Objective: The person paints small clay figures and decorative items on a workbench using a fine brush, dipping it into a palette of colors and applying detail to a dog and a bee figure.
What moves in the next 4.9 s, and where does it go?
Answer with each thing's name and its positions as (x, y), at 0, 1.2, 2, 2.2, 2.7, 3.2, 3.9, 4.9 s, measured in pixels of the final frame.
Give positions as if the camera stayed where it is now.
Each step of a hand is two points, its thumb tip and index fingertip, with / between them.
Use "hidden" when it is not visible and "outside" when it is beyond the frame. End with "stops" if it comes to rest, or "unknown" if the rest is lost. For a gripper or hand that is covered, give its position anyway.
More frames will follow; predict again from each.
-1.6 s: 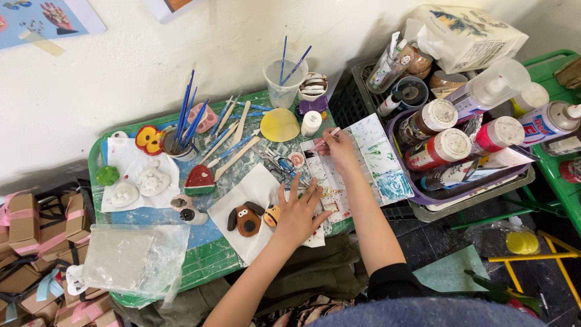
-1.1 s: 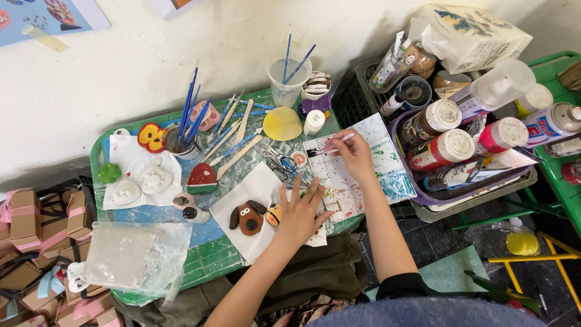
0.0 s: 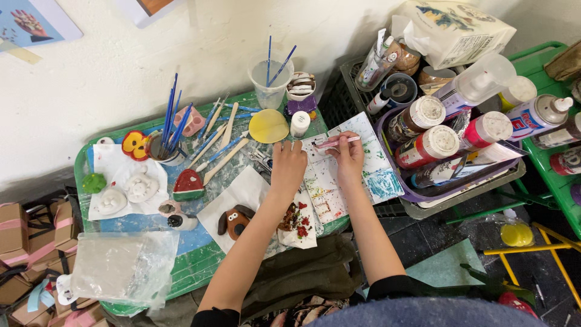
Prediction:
pink tweezers: (339, 142) (338, 143) (337, 144) (335, 143) (335, 144) (331, 145) (330, 164) (298, 190)
left hand: (297, 159)/(297, 160) (300, 160)/(297, 157) (292, 157)/(293, 160) (293, 154)/(294, 153) (294, 162)/(298, 163) (290, 200)/(288, 198) (276, 205)/(271, 203) (277, 211)/(279, 206)
right hand: (344, 138)/(341, 136) (342, 138)/(339, 136) (340, 139)/(338, 136) (339, 138)/(336, 137) (338, 139)/(335, 138) (335, 140)/(332, 139) (327, 164)/(325, 163) (300, 185)/(297, 181)

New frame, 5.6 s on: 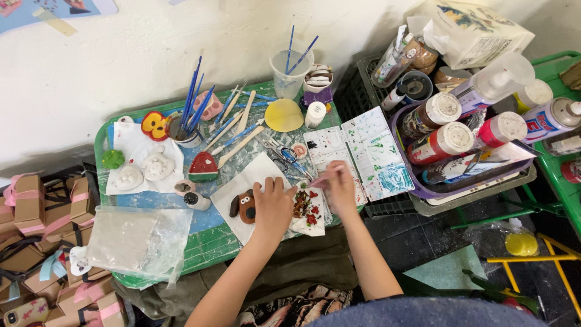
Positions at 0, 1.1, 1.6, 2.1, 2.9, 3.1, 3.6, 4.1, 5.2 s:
pink tweezers: (327, 176) (329, 177) (333, 223) (325, 229) (348, 218) (346, 216) (331, 222) (345, 224) (345, 155)
left hand: (287, 200)/(292, 189) (286, 227)/(279, 214) (295, 233)/(292, 221) (297, 230)/(293, 224) (290, 237)/(296, 221) (296, 233)/(298, 223) (313, 229)/(307, 212) (277, 214)/(273, 209) (305, 213)/(304, 205)
right hand: (330, 169)/(326, 168) (337, 166)/(332, 169) (336, 221)/(332, 219) (333, 227)/(328, 226) (367, 208)/(354, 214) (367, 204)/(353, 211) (349, 206)/(338, 214) (363, 206)/(349, 217) (345, 157)/(348, 154)

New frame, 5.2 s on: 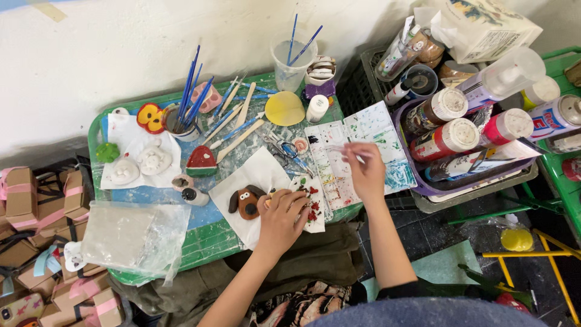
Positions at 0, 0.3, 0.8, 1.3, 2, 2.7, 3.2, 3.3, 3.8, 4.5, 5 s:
pink tweezers: (348, 151) (335, 136) (336, 136) (337, 139) (343, 138) (345, 137) (341, 136) (340, 136) (339, 138) (338, 142) (342, 139)
left hand: (306, 209)/(305, 202) (316, 178)/(312, 166) (325, 181)/(318, 162) stops
right hand: (348, 152)/(351, 149) (335, 137)/(337, 133) (338, 137)/(339, 134) (334, 139)/(338, 137) (340, 136)/(344, 134) (344, 136)/(348, 133) (338, 137)/(343, 133) (337, 137)/(342, 133) (337, 137)/(336, 135) stops

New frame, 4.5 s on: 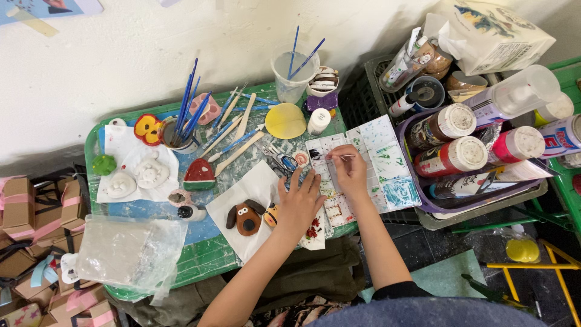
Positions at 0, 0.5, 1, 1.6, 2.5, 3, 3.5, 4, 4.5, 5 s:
pink tweezers: (338, 156) (341, 153) (334, 156) (335, 153) (337, 147) (345, 152) (346, 211) (349, 232) (358, 229) (325, 212)
paint-stained tissue: (314, 229) (314, 229) (314, 229) (314, 229) (314, 229) (314, 229) (303, 217) (304, 221) (308, 216) (307, 203)
left hand: (324, 197)/(317, 177) (324, 197)/(316, 176) (324, 197)/(316, 176) (324, 195)/(317, 176) (323, 197)/(316, 177) (318, 201)/(309, 176) (296, 246)/(286, 227) (296, 248)/(293, 243) (301, 222)/(290, 219) (297, 205)/(288, 202)
right hand: (334, 155)/(335, 154) (336, 152)/(337, 150) (330, 155)/(328, 153) (332, 153)/(331, 151) (337, 145)/(335, 144) (346, 148)/(345, 148) (346, 211)/(347, 208) (354, 229)/(351, 226) (364, 226)/(361, 223) (333, 206)/(327, 206)

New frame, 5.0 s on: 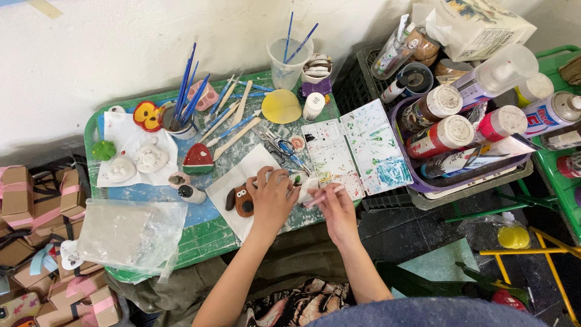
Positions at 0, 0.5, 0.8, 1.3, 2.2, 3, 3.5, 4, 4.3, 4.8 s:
pink tweezers: (324, 195) (335, 191) (339, 193) (337, 209) (334, 210) (352, 214) (362, 210) (322, 227) (322, 227) (328, 231)
paint-stained tissue: (306, 188) (307, 188) (309, 189) (313, 211) (317, 217) (324, 217) (318, 209) (300, 205) stops
left hand: (296, 188)/(288, 186) (301, 198)/(297, 187) (301, 200)/(298, 193) (310, 222)/(303, 194) (313, 221)/(317, 202) (310, 219)/(313, 205) (313, 215)/(309, 195) (300, 211)/(298, 195) (301, 208)/(300, 193) (304, 209)/(304, 197)
right hand: (331, 189)/(325, 190) (341, 188)/(339, 186) (340, 192)/(339, 188) (340, 209)/(339, 206) (338, 209)/(335, 207) (355, 206)/(355, 206) (366, 209)/(366, 206) (316, 226)/(319, 226) (314, 227)/(319, 228) (320, 230)/(325, 232)

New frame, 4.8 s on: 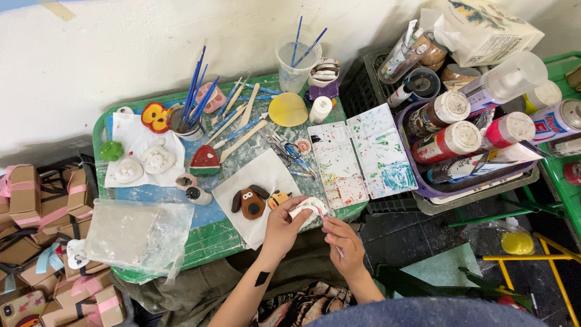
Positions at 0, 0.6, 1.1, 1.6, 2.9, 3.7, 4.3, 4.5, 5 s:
pink tweezers: (332, 234) (335, 233) (353, 231) (330, 225) (336, 225) (330, 232) (332, 236) (331, 235) (321, 216)
paint-stained tissue: (308, 209) (306, 211) (302, 209) (300, 213) (301, 225) (308, 227) (310, 233) (308, 230) (290, 208)
left hand: (309, 211)/(309, 199) (307, 212)/(306, 202) (303, 211)/(298, 200) (309, 215)/(301, 202) (316, 226)/(308, 207) (309, 232)/(299, 230) (309, 240)/(301, 238) (307, 237)/(299, 236) (287, 204)/(281, 202)
right hand: (325, 232)/(330, 235) (332, 234)/(333, 233) (352, 228)/(353, 226) (329, 227)/(333, 225) (335, 228)/(345, 223) (332, 233)/(349, 232) (336, 237)/(354, 234) (336, 235)/(354, 230) (328, 219)/(326, 215)

